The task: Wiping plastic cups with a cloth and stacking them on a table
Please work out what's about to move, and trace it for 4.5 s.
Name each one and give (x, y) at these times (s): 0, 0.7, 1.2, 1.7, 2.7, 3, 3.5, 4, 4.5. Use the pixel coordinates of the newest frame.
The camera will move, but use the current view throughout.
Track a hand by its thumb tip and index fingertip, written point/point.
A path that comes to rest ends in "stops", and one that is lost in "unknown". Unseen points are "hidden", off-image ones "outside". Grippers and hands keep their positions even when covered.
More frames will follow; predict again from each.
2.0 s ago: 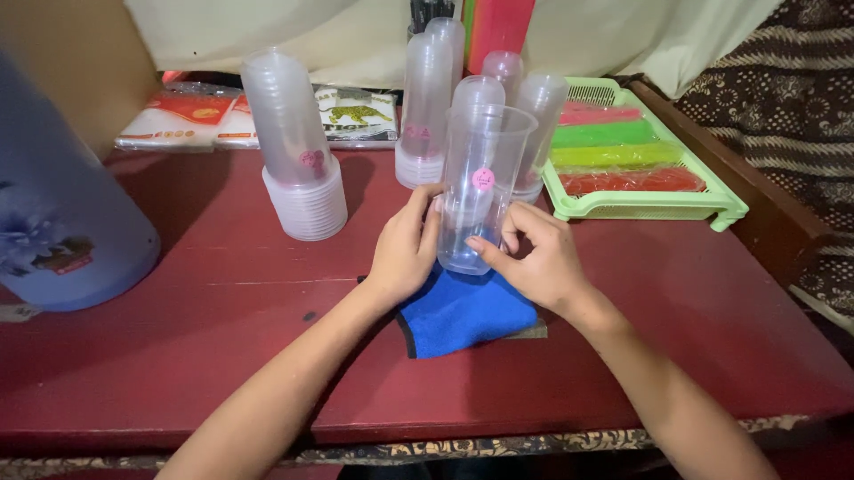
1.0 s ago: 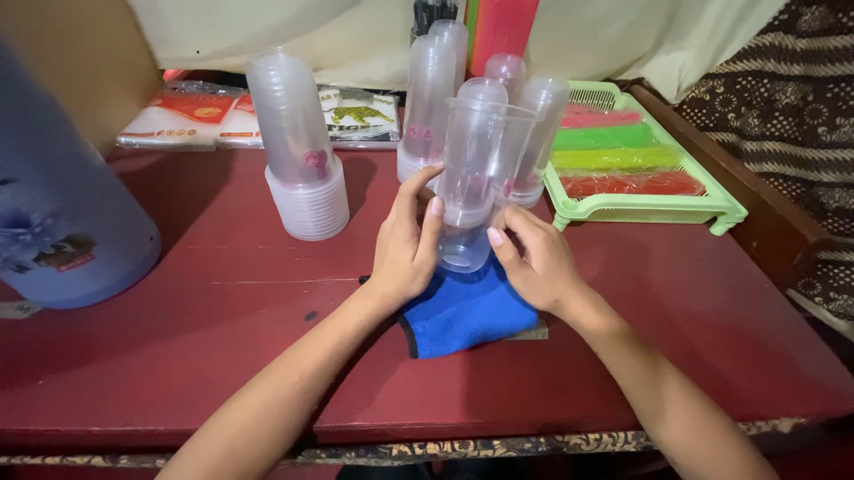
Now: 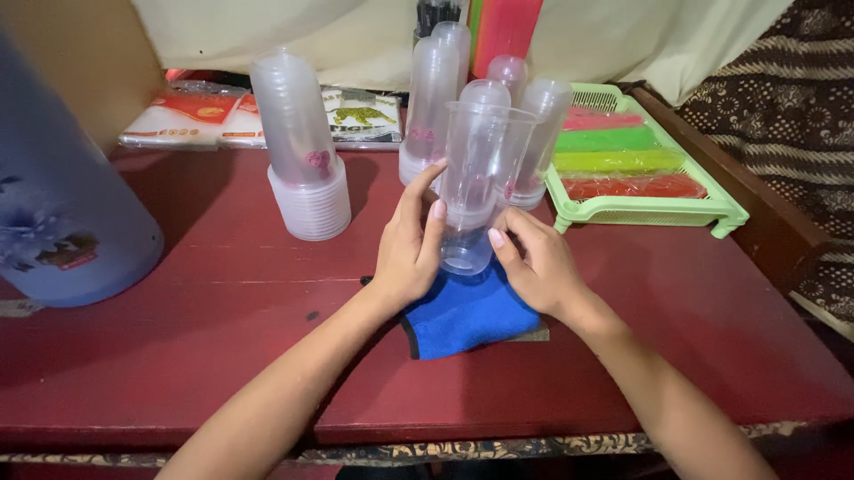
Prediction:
clear plastic cup with pink sticker: (479, 187) (513, 186) (517, 216) (507, 171) (452, 178) (448, 180) (441, 159) (465, 160) (509, 186)
left hand: (438, 203)/(441, 163) (448, 214)/(450, 161) (455, 230)/(478, 180) (470, 226)/(458, 162) (412, 188)/(464, 201) (408, 192)/(460, 197) (417, 194)/(448, 184) (444, 193)/(421, 130) (473, 215)/(471, 170)
right hand: (493, 231)/(497, 244) (472, 242)/(481, 215) (466, 250)/(478, 220) (474, 233)/(485, 200) (467, 266)/(500, 186) (470, 272)/(502, 194) (479, 259)/(526, 179) (459, 258)/(471, 233) (565, 205)/(554, 167)

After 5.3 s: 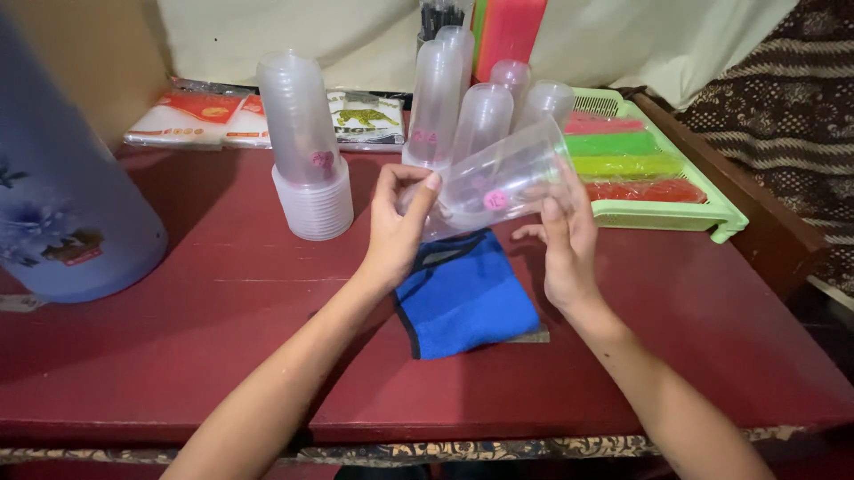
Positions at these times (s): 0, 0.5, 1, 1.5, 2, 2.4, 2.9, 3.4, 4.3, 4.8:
clear plastic cup with pink sticker: (491, 187) (458, 196) (442, 185) (440, 183) (436, 195) (432, 196) (441, 178) outside (300, 90) (292, 83)
left hand: (434, 178)/(427, 172) (364, 157)/(387, 161) (416, 178)/(406, 164) (436, 182)/(403, 149) (425, 193)/(402, 169) (425, 194)/(402, 170) (448, 184)/(410, 132) (346, 27)/outside (278, 76)/(157, 14) (290, 76)/(197, 18)
right hand: (551, 199)/(563, 160) (541, 210)/(521, 180) (484, 238)/(473, 229) (468, 247)/(457, 235) (460, 251)/(454, 244) (458, 255)/(457, 246) (451, 268)/(454, 250) (446, 276)/(444, 256) (448, 270)/(445, 251) (454, 264)/(444, 253)

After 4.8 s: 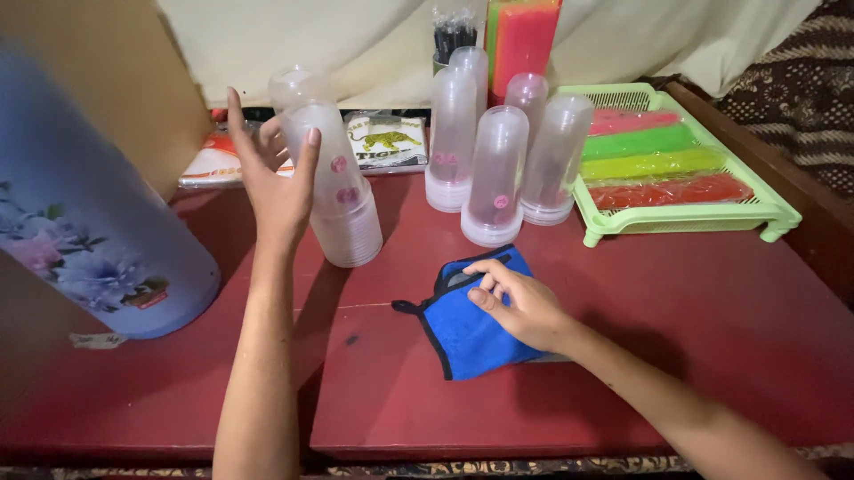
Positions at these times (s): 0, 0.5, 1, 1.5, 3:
clear plastic cup with pink sticker: (314, 137) (284, 48) (417, 170) (409, 197) (275, 240)
left hand: (312, 132)/(229, 93) (288, 50)/(177, 1) (422, 169)/(372, 133) (415, 191)/(372, 156) (275, 229)/(218, 201)

